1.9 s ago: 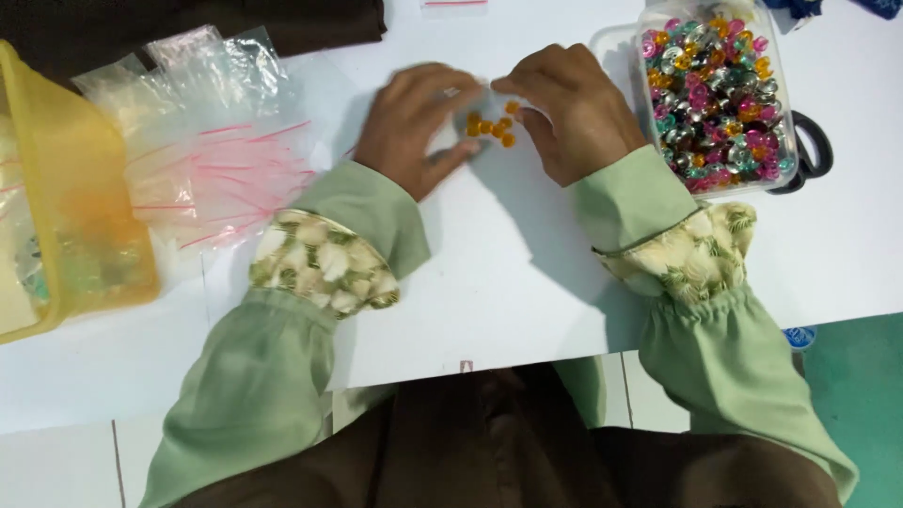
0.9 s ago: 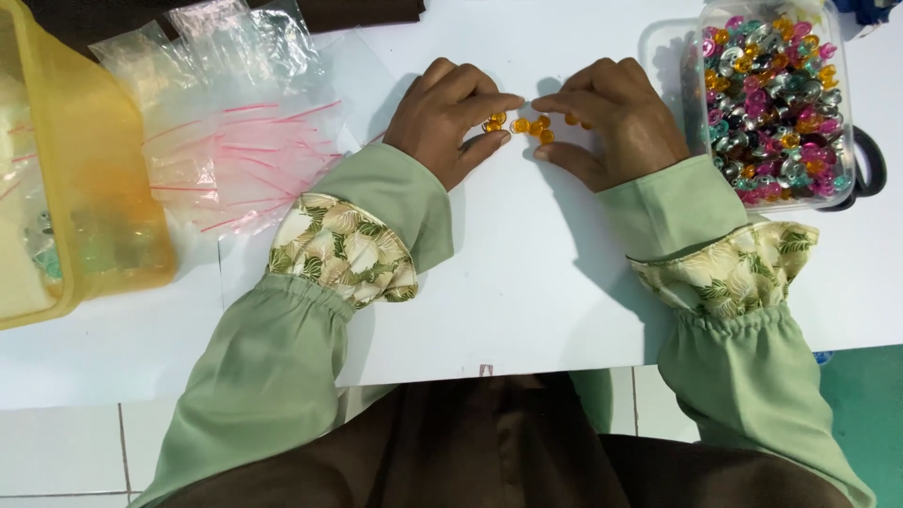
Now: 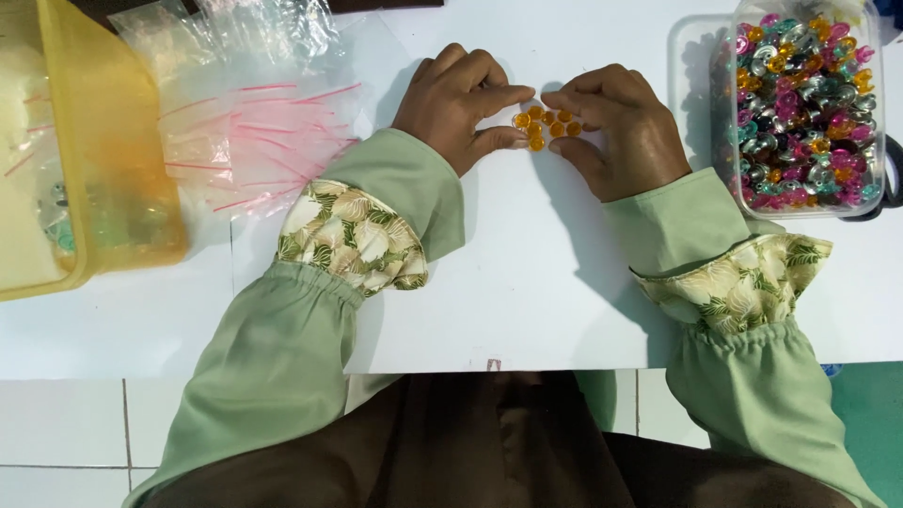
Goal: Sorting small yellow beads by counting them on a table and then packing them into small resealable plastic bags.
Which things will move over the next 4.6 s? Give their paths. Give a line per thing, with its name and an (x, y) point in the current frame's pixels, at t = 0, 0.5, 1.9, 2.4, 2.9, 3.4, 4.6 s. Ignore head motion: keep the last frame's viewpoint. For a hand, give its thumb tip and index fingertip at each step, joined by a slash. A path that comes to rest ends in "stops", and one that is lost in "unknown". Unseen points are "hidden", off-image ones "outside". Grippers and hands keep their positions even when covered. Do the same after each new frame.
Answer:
small clear zip bag with red seal: hidden (385, 106) (442, 131) (441, 131) (431, 134) (433, 143) (424, 140)
bunch of yellow beads: (543, 126) (527, 134) (518, 146) stops
left hand: (526, 138)/(529, 95) (386, 67)/(393, 17) (449, 134)/(456, 123) (454, 136)/(450, 131) (454, 133)/(436, 131) (454, 138)/(440, 130) (470, 139)/(454, 80)
right hand: (555, 138)/(549, 96) (525, 161)/(523, 114) (483, 119)/(479, 122) (483, 122)/(487, 122) (467, 134)/(471, 124) (454, 157)/(463, 142) (449, 184)/(441, 110)

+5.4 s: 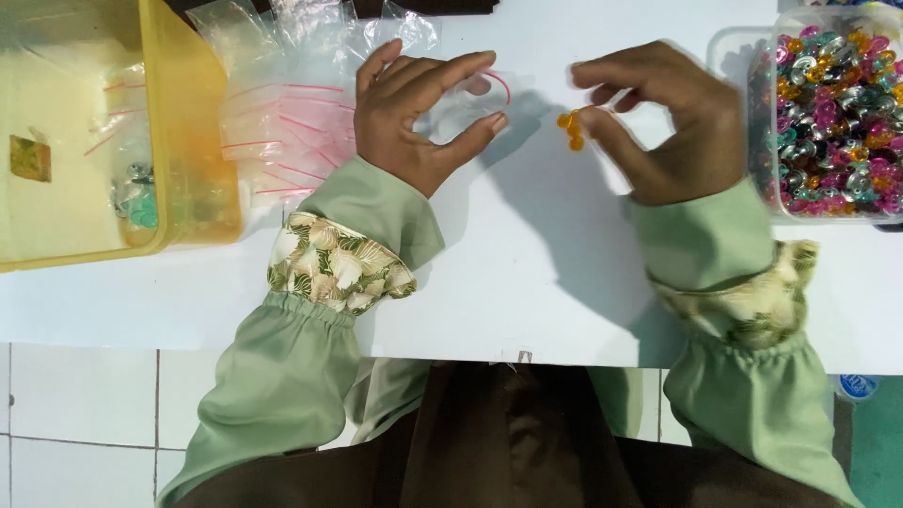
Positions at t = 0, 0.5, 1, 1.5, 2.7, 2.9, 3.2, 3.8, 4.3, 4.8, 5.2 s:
small clear zip bag with red seal: (467, 109) (520, 119) (543, 120) (535, 122) (522, 102) (524, 102) (530, 115) (526, 104) (520, 97) (528, 127) (526, 118)
bunch of yellow beads: (571, 128) (582, 128) (591, 133) (590, 123) (497, 126) (500, 128) (499, 135) (506, 128) (501, 125) (505, 143) (501, 135)
left hand: (502, 114)/(489, 64) (549, 141)/(548, 76) (567, 139)/(572, 73) (561, 140)/(560, 78) (546, 119)/(538, 57) (545, 123)/(540, 62) (555, 135)/(550, 72) (549, 121)/(540, 58) (542, 115)/(534, 57) (568, 150)/(560, 81) (559, 140)/(556, 72)
right hand: (579, 109)/(577, 77) (596, 129)/(582, 103) (603, 121)/(593, 116) (614, 98)/(599, 87) (560, 131)/(548, 124) (578, 131)/(555, 131) (590, 97)/(583, 83) (593, 97)/(577, 85) (559, 139)/(542, 138) (568, 111)/(555, 115) (560, 123)/(561, 115)

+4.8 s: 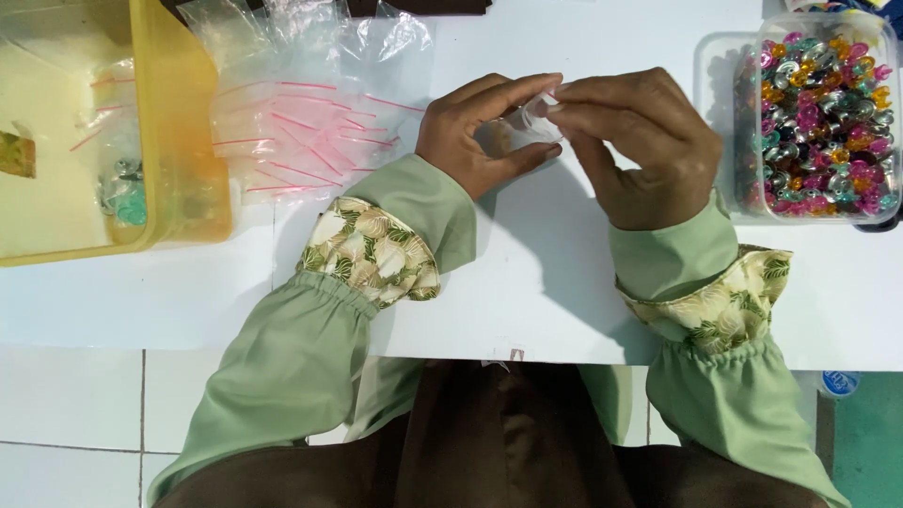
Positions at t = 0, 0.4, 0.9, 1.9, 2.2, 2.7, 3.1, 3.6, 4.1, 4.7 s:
small clear zip bag with red seal: (522, 124) (520, 116) (571, 88) (580, 92) (559, 112) (539, 124) stops
bunch of yellow beads: (499, 138) (496, 130) (537, 126) (553, 134) (550, 143) (532, 152) (527, 150) (528, 149) (527, 149) (537, 151)
left hand: (561, 149)/(554, 79) (552, 138)/(550, 70) (554, 148)/(557, 101) (541, 111)/(558, 112) (534, 113)/(546, 90) (528, 95)/(540, 93) (526, 90)/(535, 96) (528, 89)/(530, 95) (530, 81)/(529, 94) (541, 103)/(536, 93)
right hand: (562, 109)/(549, 112) (553, 121)/(554, 114) (624, 65)/(637, 55) (625, 63)/(608, 70) (593, 81)/(583, 90) (579, 90)/(569, 97) (578, 89)/(569, 98) (575, 90)/(569, 103) (564, 91)/(564, 98) (569, 98)/(570, 109)

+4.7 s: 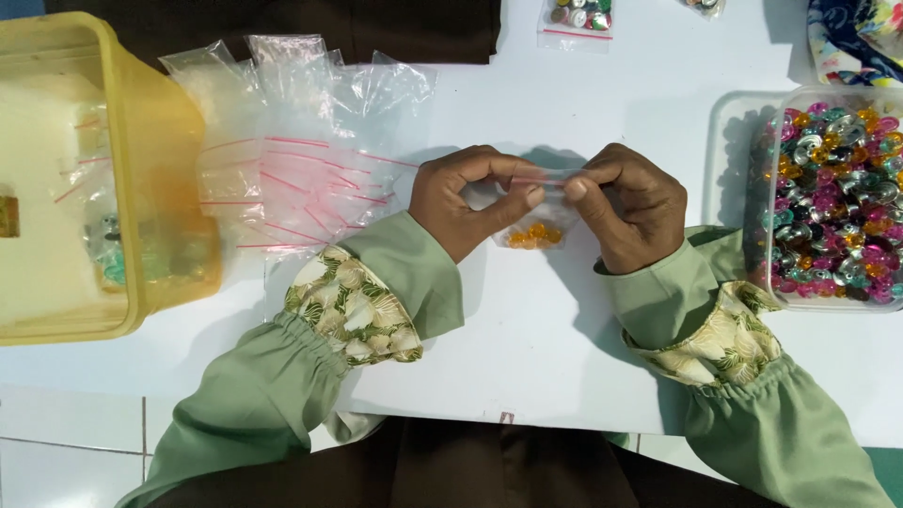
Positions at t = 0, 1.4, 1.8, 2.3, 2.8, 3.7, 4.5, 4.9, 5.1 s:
small clear zip bag with red seal: (539, 209) (533, 210) (527, 215) (532, 204) (547, 188) (77, 237) stops
bunch of yellow beads: (535, 236) (522, 233) (518, 235) (527, 227) (542, 220) (133, 276) (106, 275) (93, 275) (93, 275)
left hand: (541, 194)/(536, 179) (534, 182)/(541, 178) (539, 197)/(534, 185) (529, 175)/(541, 172) (543, 205)/(533, 165) outside (94, 300)/(86, 294) (552, 299)/(568, 243) (793, 193)/(884, 174)
right hand: (572, 180)/(573, 189) (567, 183)/(564, 186) (543, 201)/(555, 198) (558, 185)/(566, 187) (580, 167)/(583, 165) (68, 222)/(78, 215) (248, 291)/(212, 242) (791, 207)/(787, 168) outside/(901, 157)

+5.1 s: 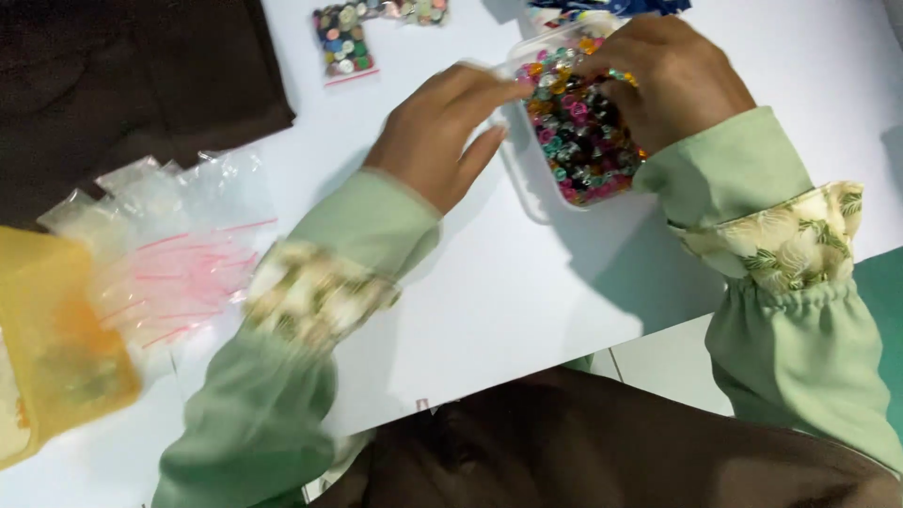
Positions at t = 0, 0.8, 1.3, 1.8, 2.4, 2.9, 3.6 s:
bunch of silver beads: hidden hidden hidden (606, 75) (587, 72) (487, 129) (367, 196)
left hand: (497, 126)/(529, 88) (526, 92)/(543, 96) (582, 94)/(594, 64) (587, 78)/(600, 66) (577, 77)/(591, 57) (415, 146)/(422, 129) (330, 180)/(353, 156)
right hand: (605, 83)/(584, 68) (601, 109)/(576, 95) (616, 88)/(606, 60) (617, 78)/(603, 58) (610, 79)/(596, 63) (555, 106)/(524, 100) (403, 201)/(365, 188)

